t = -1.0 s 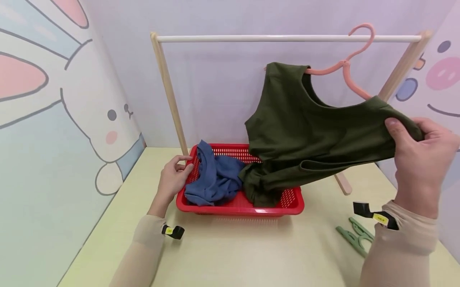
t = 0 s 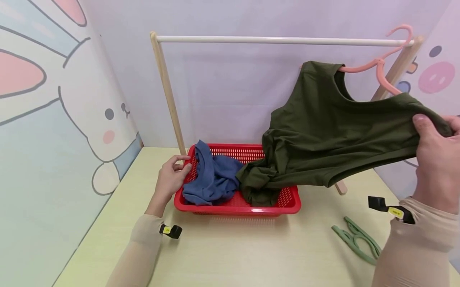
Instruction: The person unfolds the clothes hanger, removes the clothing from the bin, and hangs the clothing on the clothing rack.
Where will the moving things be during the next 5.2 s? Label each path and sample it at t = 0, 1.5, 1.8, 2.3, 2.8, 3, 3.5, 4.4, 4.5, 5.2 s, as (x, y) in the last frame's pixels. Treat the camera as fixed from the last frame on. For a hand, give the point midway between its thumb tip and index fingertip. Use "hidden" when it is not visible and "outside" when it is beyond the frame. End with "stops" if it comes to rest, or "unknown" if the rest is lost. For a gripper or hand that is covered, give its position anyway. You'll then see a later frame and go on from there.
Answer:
pink hanger: (379, 61) (374, 70) (374, 71) (369, 72) stops
right hand: (431, 115) (456, 102) (402, 100) (308, 127) (298, 136) (297, 138) (291, 147) (288, 162) (288, 163) (290, 166)

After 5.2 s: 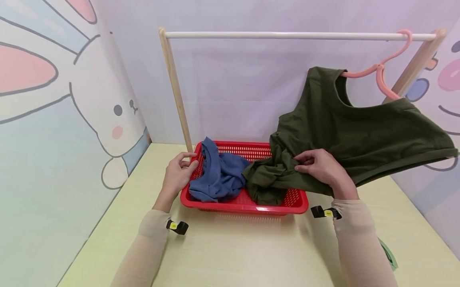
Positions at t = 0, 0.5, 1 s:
right hand: (297, 165) (301, 166) (304, 159)

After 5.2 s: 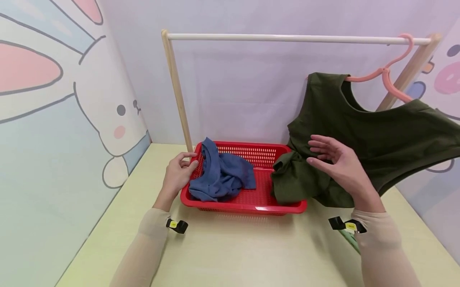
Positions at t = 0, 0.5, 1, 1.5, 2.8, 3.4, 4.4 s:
dark green sleeveless top: (358, 146) (358, 146) (358, 146) (358, 146) (358, 148) (358, 147) (367, 145)
right hand: (312, 149) (302, 162) (300, 168) (299, 172) (301, 175) (313, 163) (355, 146)

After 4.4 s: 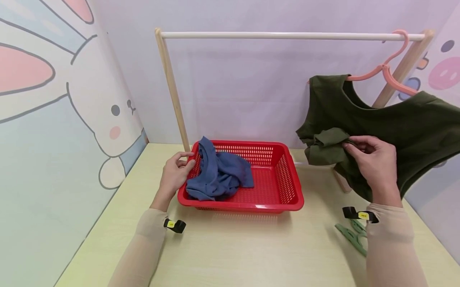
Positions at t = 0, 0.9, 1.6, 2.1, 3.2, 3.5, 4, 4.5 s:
green folding hanger: (355, 237) (355, 237) (355, 237) (355, 237) (355, 237) (355, 237) (355, 237) (357, 253)
right hand: (351, 143) (349, 139) (363, 137) (393, 160) (370, 212) (362, 215) (356, 223) (356, 231)

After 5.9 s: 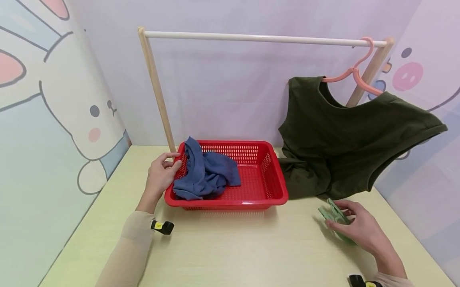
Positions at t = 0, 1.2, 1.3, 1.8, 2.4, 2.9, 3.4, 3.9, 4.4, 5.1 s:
green folding hanger: (336, 218) (320, 154) (313, 147) (285, 136) (280, 137) (274, 138) (267, 140) (256, 143) (248, 147) (236, 160)
left hand: (178, 158) (178, 159) (178, 158) (179, 159) (179, 159) (177, 158) (197, 148) (236, 143) (236, 146) (230, 142)
right hand: (333, 216) (320, 148) (314, 140) (286, 129) (281, 130) (275, 132) (268, 134) (253, 141) (243, 147) (248, 147)

